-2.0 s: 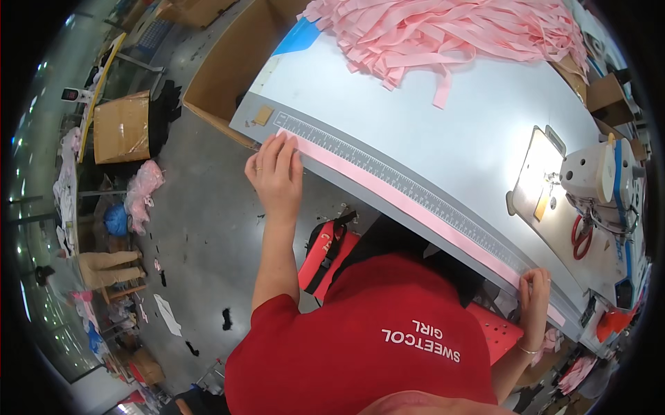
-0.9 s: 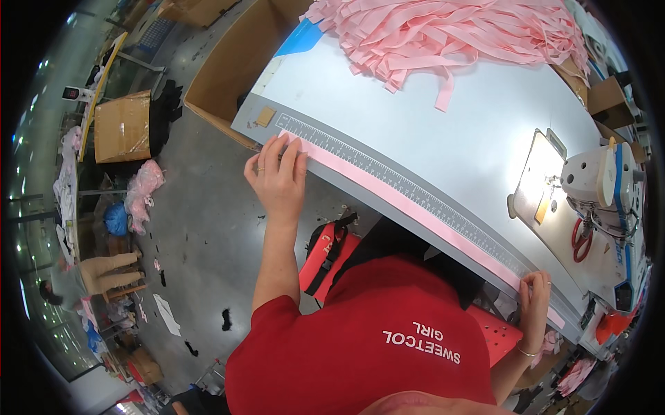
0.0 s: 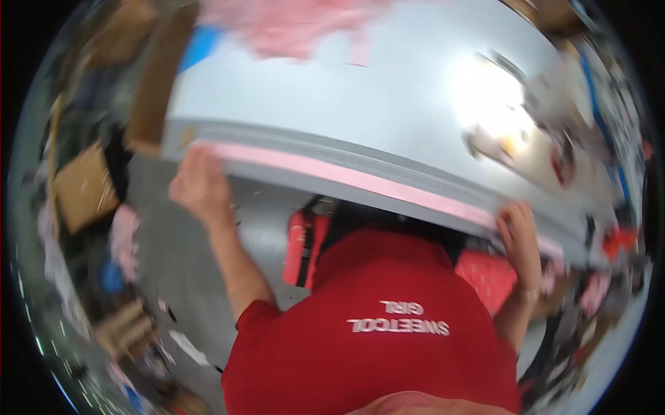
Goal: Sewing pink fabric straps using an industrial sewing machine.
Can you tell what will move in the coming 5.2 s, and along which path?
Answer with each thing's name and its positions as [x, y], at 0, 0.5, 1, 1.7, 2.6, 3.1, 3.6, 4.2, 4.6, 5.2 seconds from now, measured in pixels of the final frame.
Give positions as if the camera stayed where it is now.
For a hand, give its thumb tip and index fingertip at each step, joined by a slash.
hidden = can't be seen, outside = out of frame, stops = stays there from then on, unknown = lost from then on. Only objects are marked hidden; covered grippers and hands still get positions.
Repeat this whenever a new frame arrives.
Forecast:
pink fabric strap: [382, 187] [424, 205] [414, 199] [368, 182] [349, 171] [333, 169] [330, 170] [326, 171] [327, 172] [271, 156]
left hand: [214, 158]/[204, 149] [200, 162]/[194, 150] [191, 168]/[185, 158] [211, 162]/[203, 152] [220, 158]/[211, 149] [221, 159]/[211, 149] [221, 160]/[212, 150] [219, 161]/[211, 151] stops
right hand: [500, 221]/[504, 219] [490, 221]/[496, 220] [489, 214]/[495, 212] [499, 215]/[505, 215] [196, 134]/[188, 121] [191, 136]/[191, 127] [193, 134]/[193, 126] stops

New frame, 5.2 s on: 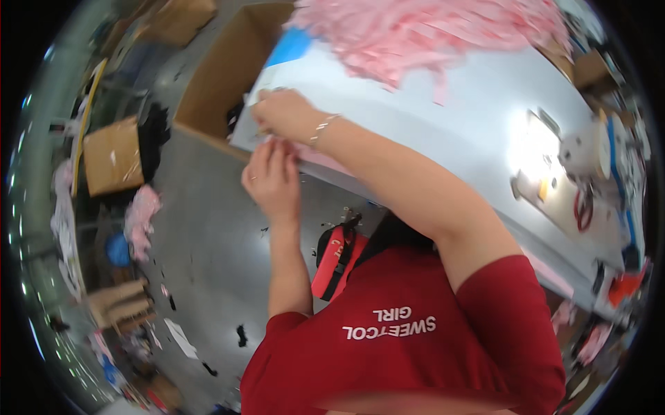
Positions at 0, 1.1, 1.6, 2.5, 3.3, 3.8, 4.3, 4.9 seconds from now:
pink fabric strap: [339, 167] [477, 231] [473, 229] [425, 204] stops
right hand: [266, 125]/[266, 121] [518, 248]/[519, 246] [519, 248]/[522, 247] [525, 246]/[529, 246] [533, 255]/[537, 253] stops

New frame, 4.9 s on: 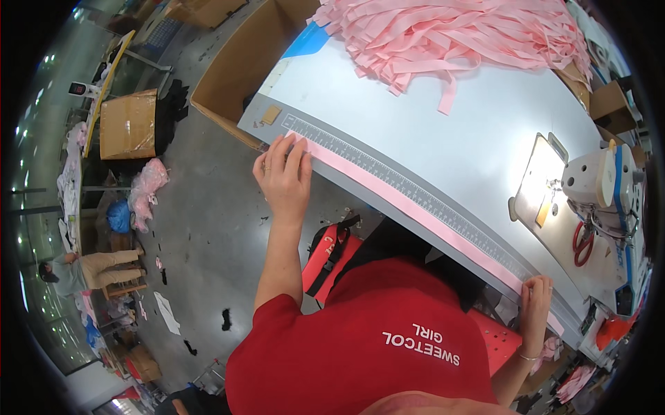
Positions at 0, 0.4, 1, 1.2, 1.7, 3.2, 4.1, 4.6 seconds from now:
pink fabric strap: [421, 215] [416, 212] [414, 211] [426, 217] [461, 250] [494, 253] [498, 251] [494, 242]
left hand: [305, 155]/[301, 142] [296, 150]/[290, 139] [291, 148]/[286, 136] [298, 144]/[292, 132] [277, 138]/[275, 127] [498, 258]/[497, 253] [501, 255]/[503, 253] [495, 246]/[500, 245]
right hand: [526, 287]/[529, 287] [520, 283]/[524, 283] [519, 283]/[523, 282] [519, 289]/[524, 287] [511, 282]/[514, 282] [506, 268]/[515, 266] [508, 265]/[519, 263] [509, 257]/[519, 255]

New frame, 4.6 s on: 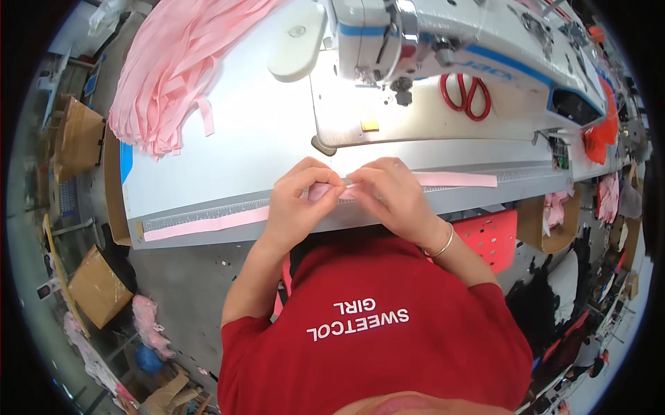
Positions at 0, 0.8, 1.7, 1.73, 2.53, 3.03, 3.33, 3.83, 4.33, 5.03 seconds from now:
pink fabric strap: [324, 190] [321, 206] [279, 136] [275, 144] [197, 228] [189, 227] [193, 226] [197, 227] [192, 227] [190, 225]
left hand: [336, 189]/[338, 185] [312, 198]/[313, 194] [260, 125]/[259, 123] [255, 134]/[254, 131] [163, 236]/[161, 236] [156, 230]/[155, 229] [153, 232]/[151, 231] [153, 232]/[151, 232] [152, 233]/[151, 232] [156, 229]/[155, 228]
right hand: [357, 188]/[359, 180] [339, 212]/[340, 205] [426, 194]/[424, 187] [426, 195]/[424, 188] [286, 221]/[280, 216] [288, 222]/[272, 216] [298, 221]/[278, 215] [300, 223]/[281, 217] [289, 230]/[271, 215] [292, 227]/[275, 213]

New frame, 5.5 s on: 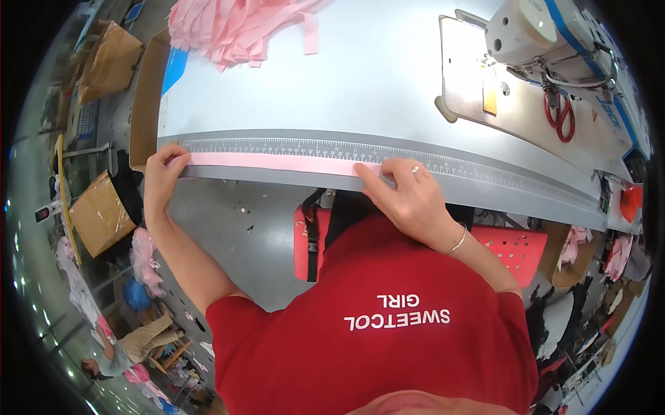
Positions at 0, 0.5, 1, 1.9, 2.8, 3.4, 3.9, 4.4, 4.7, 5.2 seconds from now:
pink fabric strap: [251, 160] [253, 161] [253, 160] [355, 168] [376, 39] [437, 87] [440, 90] [444, 93] [456, 100] [428, 106]
left hand: [186, 157]/[185, 158] [186, 157]/[185, 157] [185, 156]/[185, 156] [369, 172]/[375, 168] [358, 20]/[354, 16] [437, 75]/[431, 68] [436, 78]/[436, 60] [444, 79]/[442, 66] [456, 77]/[442, 73] [428, 81]/[423, 67]
right hand: [376, 187]/[366, 168] [380, 188]/[369, 170] [382, 185]/[374, 169] [393, 185]/[398, 171] [402, 217]/[396, 213] unknown

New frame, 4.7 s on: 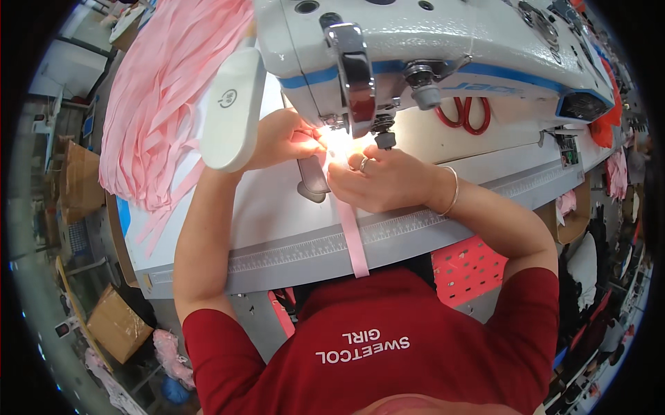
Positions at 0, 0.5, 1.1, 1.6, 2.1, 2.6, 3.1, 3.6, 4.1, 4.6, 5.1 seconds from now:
left hand: [318, 144]/[309, 144] [308, 152]/[301, 138] [311, 146]/[304, 129] [308, 145]/[303, 138] [320, 146]/[323, 122] [327, 146]/[324, 130] [327, 141]/[328, 122] [307, 178]/[324, 156] [311, 169]/[326, 150] [312, 156]/[325, 142] [313, 155]/[326, 141]
right hand: [354, 180]/[343, 173] [386, 187]/[400, 178] [515, 126]/[534, 131] [488, 141]/[505, 139] [358, 179]/[350, 171] [357, 182]/[344, 171] [356, 180]/[352, 173] [355, 181]/[351, 175] [360, 175]/[348, 162] [361, 161]/[352, 154] [363, 158]/[356, 154]

